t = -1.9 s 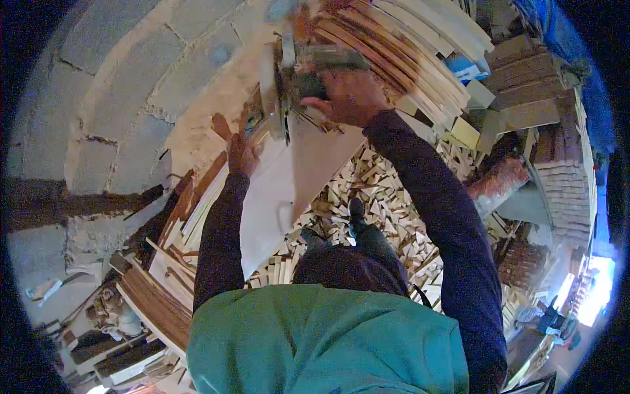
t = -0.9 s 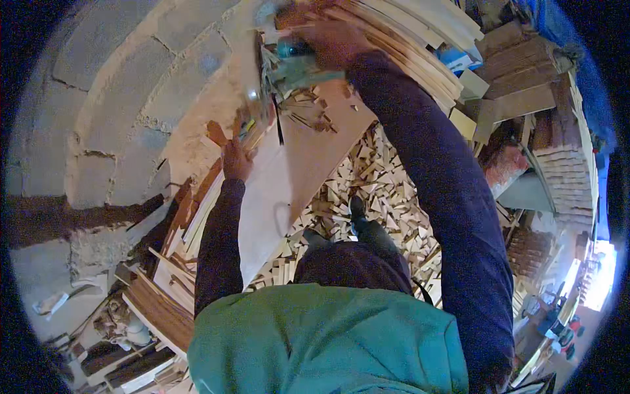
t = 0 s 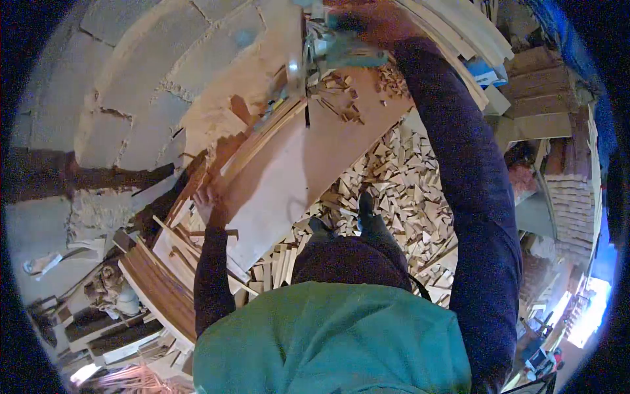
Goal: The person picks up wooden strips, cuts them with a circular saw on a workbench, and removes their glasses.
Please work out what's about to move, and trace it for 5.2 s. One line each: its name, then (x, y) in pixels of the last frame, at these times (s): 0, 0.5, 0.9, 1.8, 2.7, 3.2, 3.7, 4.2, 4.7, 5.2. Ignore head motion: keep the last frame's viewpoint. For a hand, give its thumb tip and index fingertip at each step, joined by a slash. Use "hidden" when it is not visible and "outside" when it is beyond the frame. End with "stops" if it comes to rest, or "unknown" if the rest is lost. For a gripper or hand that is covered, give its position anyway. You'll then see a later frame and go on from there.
bunch of long wooden strips: (254, 146) (242, 158) (245, 157) (283, 182) (432, 48) (419, 47) (431, 68) stops
pair of long wooden strips: (167, 276) (167, 276) (167, 276) (167, 276) (167, 276) (167, 276) (167, 276) (167, 276) (188, 272) (243, 211)
left hand: (222, 193)/(210, 182) (212, 206)/(194, 198) (212, 207)/(197, 193) (251, 273)/(249, 273) (355, 207)/(348, 194) (326, 272)/(318, 266) (230, 306)/(221, 306) (222, 313)/(207, 313) (256, 309)/(249, 312) (294, 267)/(283, 269)
right hand: (368, 30)/(341, 9) (365, 27)/(359, 7) (369, 23)/(361, 5) (374, 24)/outside (441, 83)/(444, 70) (432, 70)/(437, 61) (404, 141)/(404, 133) (377, 199)/(375, 194) (288, 237)/(287, 235) (274, 231)/(274, 231)

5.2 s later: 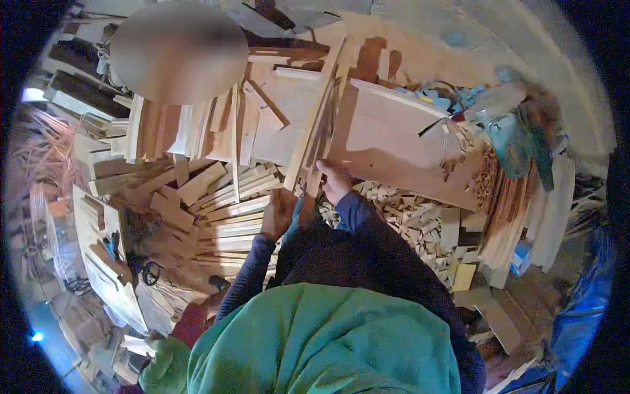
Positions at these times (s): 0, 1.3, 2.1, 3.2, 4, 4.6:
pair of long wooden strips: (321, 120) (326, 141) (331, 140) (348, 123) (363, 109) (370, 102)
left hand: (296, 201)/(286, 192) (296, 198)/(299, 195) (304, 202)/(305, 199) (295, 215)/(284, 192) (331, 105)/(338, 92) (331, 107)/(343, 86)
right hand: (320, 162)/(318, 161) (340, 163)/(335, 164) (328, 163)/(325, 164) (342, 137)/(325, 139) (398, 106)/(393, 108) (400, 100)/(395, 100)

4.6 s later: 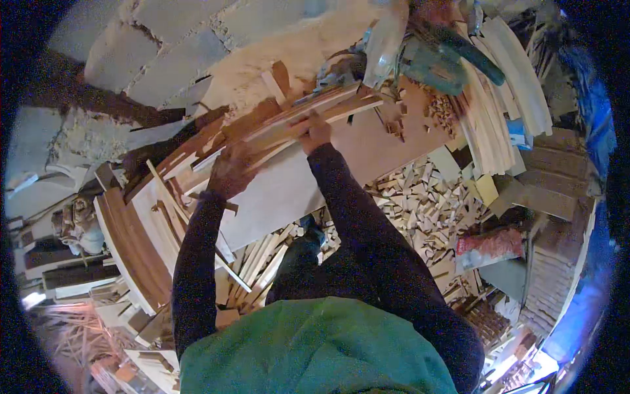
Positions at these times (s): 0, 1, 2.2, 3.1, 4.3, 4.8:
pair of long wooden strips: (285, 132) (276, 139) (288, 123) (270, 128) stops
left hand: (254, 170)/(247, 146) (244, 173)/(244, 163) (239, 157)/(233, 145) (185, 181)/(184, 178) (181, 181)/(177, 174) (182, 183)/(181, 178)
right hand: (306, 110)/(303, 113) (294, 120)/(294, 121) (362, 101)/(359, 95) (350, 101)/(352, 90) (347, 99)/(340, 100) (346, 100)/(347, 98)

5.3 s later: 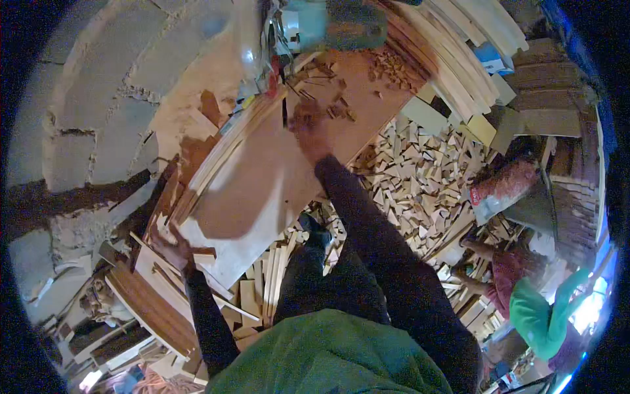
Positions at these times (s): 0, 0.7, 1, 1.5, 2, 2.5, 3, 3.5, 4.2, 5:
teal circular miter saw: (323, 25) (323, 25) (323, 25) (323, 25) (323, 25) (323, 25) (322, 19) (320, 28) (331, 66) (303, 26)
pair of long wooden strips: (219, 158) (216, 169) (215, 173) (217, 159) (210, 167) (215, 171) (209, 170) (206, 172) (207, 177) (201, 177)
left hand: (174, 226)/(157, 225) (245, 148)/(215, 136) (238, 153)/(219, 146) (244, 142)/(218, 133) (242, 139)/(222, 121) (249, 131)/(234, 119) (247, 134)/(233, 121) (249, 136)/(229, 121) (249, 136)/(232, 119) (244, 136)/(235, 122)
right hand: (294, 108)/(294, 105) (395, 235)/(395, 232) (394, 224)/(392, 220) (388, 218)/(387, 214) (373, 232)/(373, 226) (422, 123)/(448, 92) outside (311, 8)/outside (305, 118)/(339, 83) outside

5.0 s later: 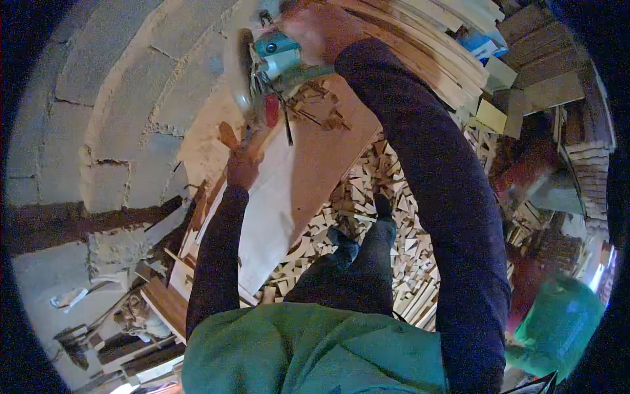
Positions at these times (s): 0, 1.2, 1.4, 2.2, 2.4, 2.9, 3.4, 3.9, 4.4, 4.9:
teal circular miter saw: (280, 57) (298, 57) stops
pair of long wooden strips: (224, 195) (234, 195) (249, 206) (440, 34) (427, 16) (406, 17) (408, 25) stops
left hand: (257, 156)/(248, 145) (207, 267)/(200, 260) (228, 284)/(220, 277) (389, 229)/(388, 209) (348, 231)/(341, 216) (349, 248)/(341, 243) (333, 241)/(323, 236) (366, 339)/(358, 324) (255, 330)/(247, 323) (265, 322)/(258, 324)
right hand: (291, 29)/(275, 24) (310, 42)/(285, 28) (308, 36)/(293, 19) (453, 116)/(466, 100) (463, 73)/(468, 51) (430, 43)/(431, 31) (446, 45)/(435, 41) (296, 41)/(287, 17) (277, 56)/(272, 38) (247, 77)/(247, 65)

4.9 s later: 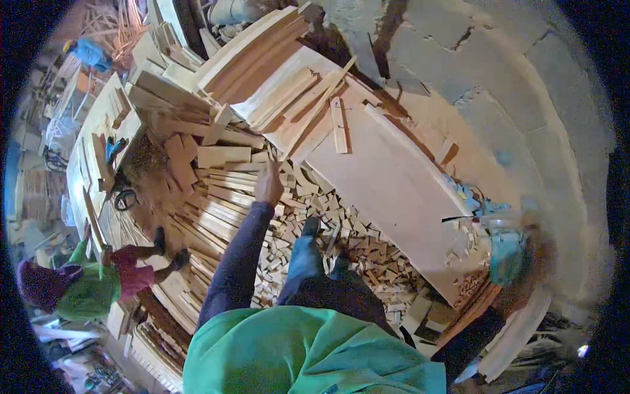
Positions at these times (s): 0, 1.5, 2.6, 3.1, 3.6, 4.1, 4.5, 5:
dark-framed glasses: hidden (385, 273) (478, 366) (485, 364) (476, 371) (447, 393) (444, 365) (478, 393)
left hand: (276, 173)/(273, 165) (350, 291)/(346, 290) outside outside/(442, 387) (381, 300)/(388, 290) (283, 265)/(288, 261) (368, 305)/(372, 302) (420, 331)/(420, 326)
right hand: (524, 257)/(528, 254) (415, 265)/(406, 261) (478, 369)/(476, 363) (480, 374)/(475, 369) (489, 384)/(485, 377) outside (458, 364)/(455, 362) outside/(473, 393)

